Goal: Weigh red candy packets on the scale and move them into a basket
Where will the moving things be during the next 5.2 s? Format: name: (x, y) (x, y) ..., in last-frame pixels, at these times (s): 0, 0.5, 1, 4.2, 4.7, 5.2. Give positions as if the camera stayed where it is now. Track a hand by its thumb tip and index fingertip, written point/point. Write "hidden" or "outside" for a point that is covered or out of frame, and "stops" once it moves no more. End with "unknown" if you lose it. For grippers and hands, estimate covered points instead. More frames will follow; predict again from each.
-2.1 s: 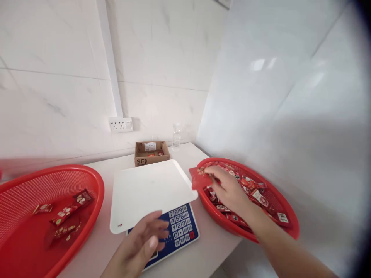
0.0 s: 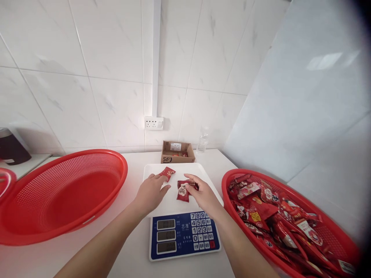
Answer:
dark red candy packet with white label: (183, 191) (180, 195) (171, 193) stops
red, black and white candy packet: (193, 185) (193, 179) (188, 179) (192, 180) stops
left hand: (168, 184)/(169, 183) (186, 201)/(185, 185) (175, 191)/(176, 183) (148, 236)/(156, 218) stops
right hand: (188, 183)/(184, 174) (191, 180)/(191, 167) (189, 192)/(185, 180) unknown

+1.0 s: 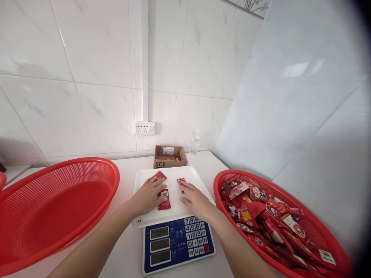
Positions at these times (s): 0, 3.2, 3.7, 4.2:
left hand: (168, 198)/(170, 188) (141, 249)/(149, 228) stops

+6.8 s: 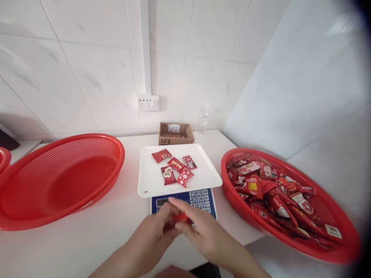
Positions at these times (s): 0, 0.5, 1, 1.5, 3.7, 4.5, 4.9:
plain dark red candy packet: (162, 155) (162, 155) (162, 155) (164, 156) (173, 152) stops
dark red candy packet with white label: (168, 175) (171, 178) hidden hidden (170, 171) (171, 162) (149, 167)
pink-spotted red candy packet: (185, 177) (185, 177) (192, 175) (190, 172) (180, 169) stops
orange-red candy packet: (180, 219) (241, 190) (245, 188) (241, 189) (238, 192) stops
left hand: (175, 224)/(180, 217) (179, 184)/(178, 169) (197, 182)/(198, 167) (198, 177)/(193, 156) unknown
right hand: (180, 223)/(170, 198) (239, 184)/(235, 175) (240, 186)/(236, 176) (239, 186)/(233, 177) (237, 187)/(234, 179) (238, 187)/(232, 181) (237, 187)/(231, 180)

